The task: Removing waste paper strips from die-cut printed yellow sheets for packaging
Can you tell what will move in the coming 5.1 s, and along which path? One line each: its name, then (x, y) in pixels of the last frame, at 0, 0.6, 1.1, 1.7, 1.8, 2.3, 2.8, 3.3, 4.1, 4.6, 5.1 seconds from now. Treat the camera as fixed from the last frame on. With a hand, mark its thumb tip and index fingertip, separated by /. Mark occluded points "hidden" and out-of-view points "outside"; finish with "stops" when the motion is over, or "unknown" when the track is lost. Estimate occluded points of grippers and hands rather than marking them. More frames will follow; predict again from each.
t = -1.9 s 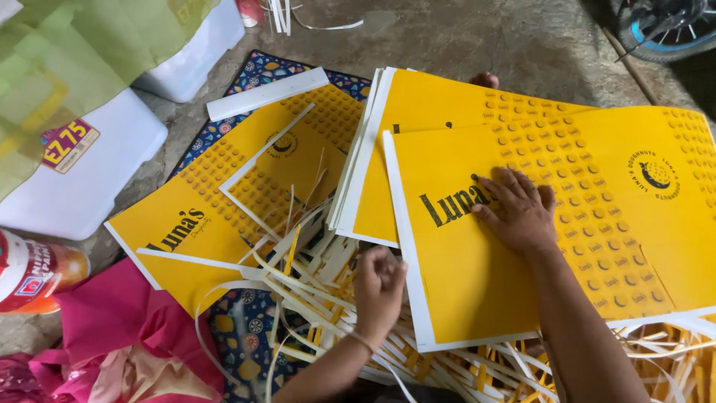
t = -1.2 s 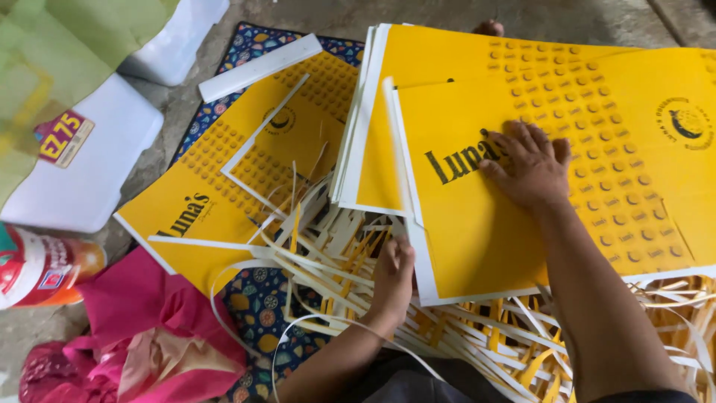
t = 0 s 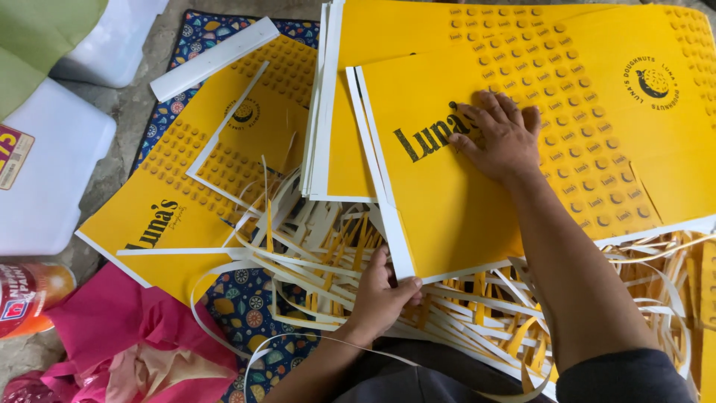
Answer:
yellow die-cut Luna's box sheet: (593, 137) (584, 142) (602, 150) (598, 165) (589, 168) (584, 180) (567, 180) (584, 181) (546, 174) (588, 164) (588, 164)
wide white waste paper strip: (383, 190) (390, 192) (512, 192) (512, 192) (512, 192) (512, 192) hidden hidden hidden hidden hidden
thin looped white paper strip: (330, 338) (406, 366) (469, 201) (470, 198) (454, 205) (510, 187) (555, 188) (559, 191) (482, 213) (531, 291) hidden
long L-shaped white waste strip: (677, 227) (677, 227) outside outside outside outside outside outside outside stops
left hand: (419, 281)/(406, 252) (391, 238)/(364, 202) (533, 164)/(527, 127) (507, 165)/(508, 129) (494, 170)/(498, 134) (569, 163)/(570, 122) (586, 175)/(585, 129) (594, 175)/(591, 129) (509, 176)/(523, 145) (532, 285)/(541, 320) (364, 296)/(379, 284)
right hand: (454, 134)/(461, 105) (543, 184)/(537, 188) (544, 266)/(532, 267) (562, 288)/(534, 280) (577, 289)/(556, 290) (566, 286)/(548, 302) (562, 291)/(537, 299) (580, 321)/(545, 330) outside/(598, 341) outside outside/(621, 375)

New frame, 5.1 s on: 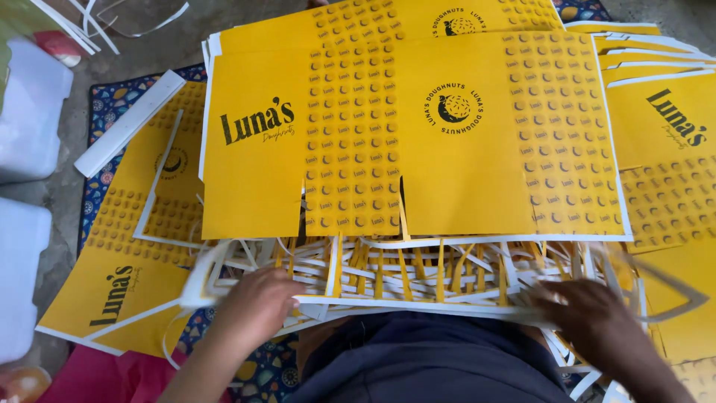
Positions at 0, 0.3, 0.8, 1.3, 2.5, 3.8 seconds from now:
yellow die-cut Luna's box sheet: (405, 137) (405, 137) (387, 153) (404, 122) (382, 105) (390, 86)
long L-shaped white waste strip: (593, 237) (593, 237) (586, 242) (591, 238) (517, 257) (554, 176)
left hand: (294, 309)/(306, 293) (368, 261)/(380, 229) (509, 142)/(500, 111) (503, 128)/(496, 94) (481, 114)/(473, 78) (471, 135)/(469, 101)
right hand: (558, 321)/(536, 297) (549, 277)/(541, 271) (511, 241)/(504, 255) (510, 276)/(495, 276) (516, 283)/(515, 305) (522, 209)/(518, 228)

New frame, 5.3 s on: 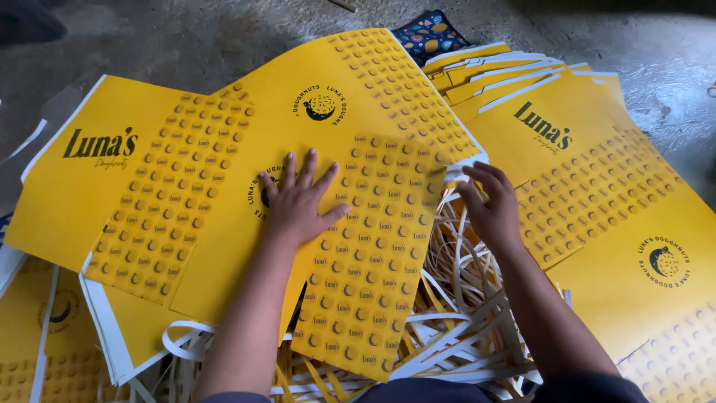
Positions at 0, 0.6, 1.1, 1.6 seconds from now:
yellow die-cut Luna's box sheet: (232, 221) (227, 220) (212, 237) (213, 235)
left hand: (351, 200)/(336, 164) (343, 188)/(327, 155) (304, 159)/(282, 141) (370, 292)/(345, 251)
right hand: (459, 182)/(467, 167) (488, 178)/(515, 155) (434, 289)/(429, 257) (413, 207)/(419, 214)

